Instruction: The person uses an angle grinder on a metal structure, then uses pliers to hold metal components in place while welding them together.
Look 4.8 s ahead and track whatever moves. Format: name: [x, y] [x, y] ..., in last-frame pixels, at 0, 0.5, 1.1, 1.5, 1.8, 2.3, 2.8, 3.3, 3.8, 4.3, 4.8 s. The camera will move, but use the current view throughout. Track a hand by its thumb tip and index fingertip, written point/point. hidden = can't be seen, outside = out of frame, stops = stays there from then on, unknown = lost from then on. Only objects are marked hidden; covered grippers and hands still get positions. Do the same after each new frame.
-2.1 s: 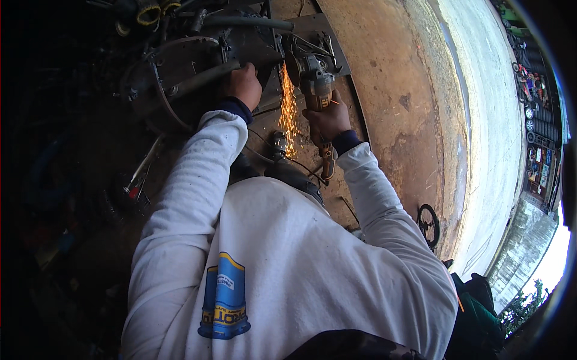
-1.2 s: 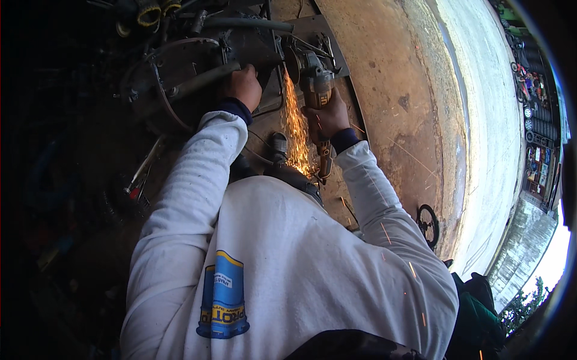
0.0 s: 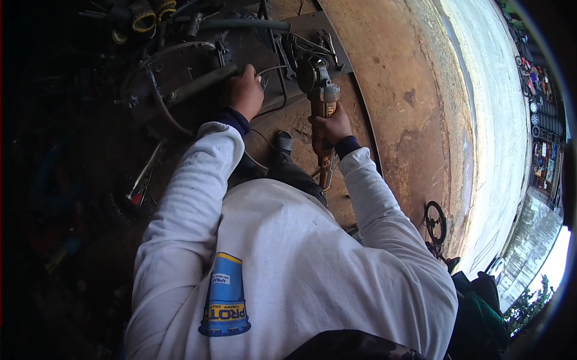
orange angle grinder: [324, 104] [367, 95] [359, 91] [349, 93] [300, 129] [252, 129] [255, 123] [259, 115] [265, 104] stops
thin curved metal rod: [269, 69] hidden hidden hidden hidden [222, 165] [212, 199] [190, 222] [170, 188] [131, 80] [136, 71]
left hand: [259, 75]/[255, 75] [329, 122]/[318, 102] [328, 123]/[322, 135] [314, 144]/[307, 137] [263, 171]/[261, 160] [233, 186]/[221, 177] [221, 212]/[215, 209] [200, 231]/[197, 232] [86, 240]/[84, 239] [109, 106]/[111, 92] [114, 91]/[121, 73]
right hand: [313, 118]/[326, 103] [352, 94]/[359, 85] [364, 80]/[358, 75] [357, 87]/[345, 82] [300, 116]/[304, 119] [238, 131]/[257, 128] [255, 75]/[263, 70] [256, 84]/[259, 77] [318, 84]/[323, 78] [159, 56]/[151, 44] [226, 9]/[235, 1]

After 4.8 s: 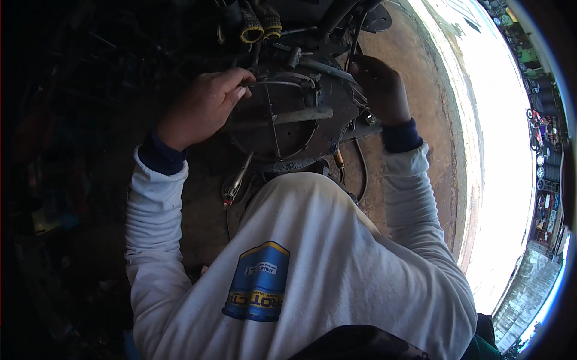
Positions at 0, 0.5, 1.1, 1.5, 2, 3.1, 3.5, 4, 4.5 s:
thin curved metal rod: [272, 83] [248, 69] [256, 59] [239, 61] [222, 46] [223, 43] [221, 59] [265, 64] [267, 67]
left hand: [243, 89]/[253, 76] [228, 63]/[229, 62] [232, 61]/[232, 59] [220, 68]/[222, 65] [212, 57]/[211, 55] [209, 54]/[211, 51] [204, 65]/[205, 59] [246, 72]/[246, 63] [245, 74]/[249, 64]
right hand: [351, 67]/[352, 60] [358, 111]/[357, 106] [351, 91]/[347, 88] [258, 32]/[262, 22] [257, 29]/[254, 26] [255, 37]/[247, 31] [243, 37]/[242, 27] [294, 63]/[287, 58] [295, 68]/[288, 65]

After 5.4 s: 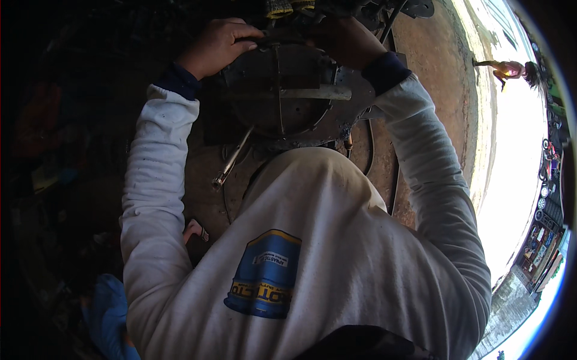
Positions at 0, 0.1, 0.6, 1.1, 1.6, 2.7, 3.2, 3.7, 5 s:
thin curved metal rod: [284, 35] [286, 35] [284, 36] [289, 35] [290, 38] [287, 40] [283, 43] [274, 42] [284, 43]
left hand: [253, 44]/[259, 34] [253, 42]/[259, 31] [250, 44]/[259, 34] [250, 44]/[257, 33] [251, 45]/[257, 34] [253, 44]/[260, 38] [250, 44]/[259, 39] [255, 45]/[265, 42] [255, 49]/[266, 49]
right hand: [315, 43]/[307, 35] [316, 41]/[307, 33] [312, 42]/[304, 35] [321, 32]/[315, 25] [319, 45]/[317, 34] [319, 43]/[313, 36] [318, 43]/[315, 37] [270, 25]/[297, 48] [304, 42]/[311, 45]

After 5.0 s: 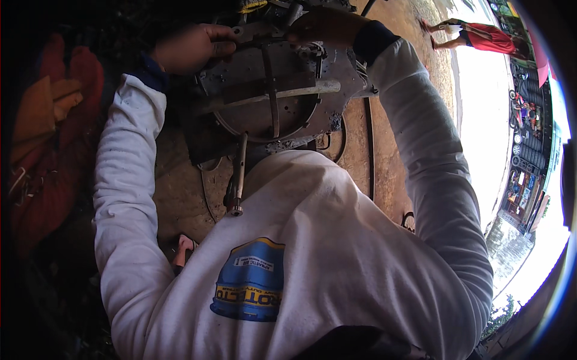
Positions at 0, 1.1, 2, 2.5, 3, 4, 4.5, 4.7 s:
thin curved metal rod: [262, 40] [255, 41] [255, 43] [236, 54] [227, 63] [252, 38] stops
silver locking pliers: hidden hidden [371, 69] [371, 69] [367, 70] [392, 81] [392, 87] [381, 92]
left hand: [234, 51]/[243, 49] [234, 49]/[242, 48] [204, 50]/[209, 51] [176, 68]/[175, 65] [165, 76]/[162, 74] [194, 44]/[195, 37] [376, 90]/[361, 86] [333, 85]/[332, 61]
right hand: [284, 38]/[288, 38] [274, 36]/[269, 29] [365, 98]/[360, 102] [346, 75]/[350, 72] [346, 74]/[344, 72] [386, 102]/[383, 100] [349, 142]/[361, 114] [410, 127]/[391, 98]

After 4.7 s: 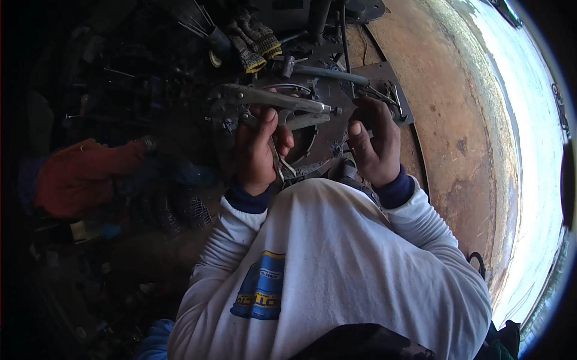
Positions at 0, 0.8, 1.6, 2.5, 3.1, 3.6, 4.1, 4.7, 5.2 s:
silver locking pliers: [266, 101] [279, 109] [274, 112] [317, 159] [381, 149] [391, 143] [373, 146] [346, 188] [344, 204]
left hand: [272, 109]/[279, 93] [277, 126]/[284, 104] [285, 125]/[296, 113] [309, 192]/[310, 169] [333, 193]/[318, 165] [312, 216]/[302, 202] [240, 218]/[231, 209] [230, 207]/[228, 197] [229, 201]/[229, 197]
right hand: [349, 124]/[343, 106] [346, 126]/[329, 136] [348, 126]/[336, 132] [350, 179]/[332, 158] [377, 164]/[371, 173] [388, 154]/[385, 161] [367, 161]/[368, 162] [339, 190]/[338, 175] [339, 202]/[329, 193]

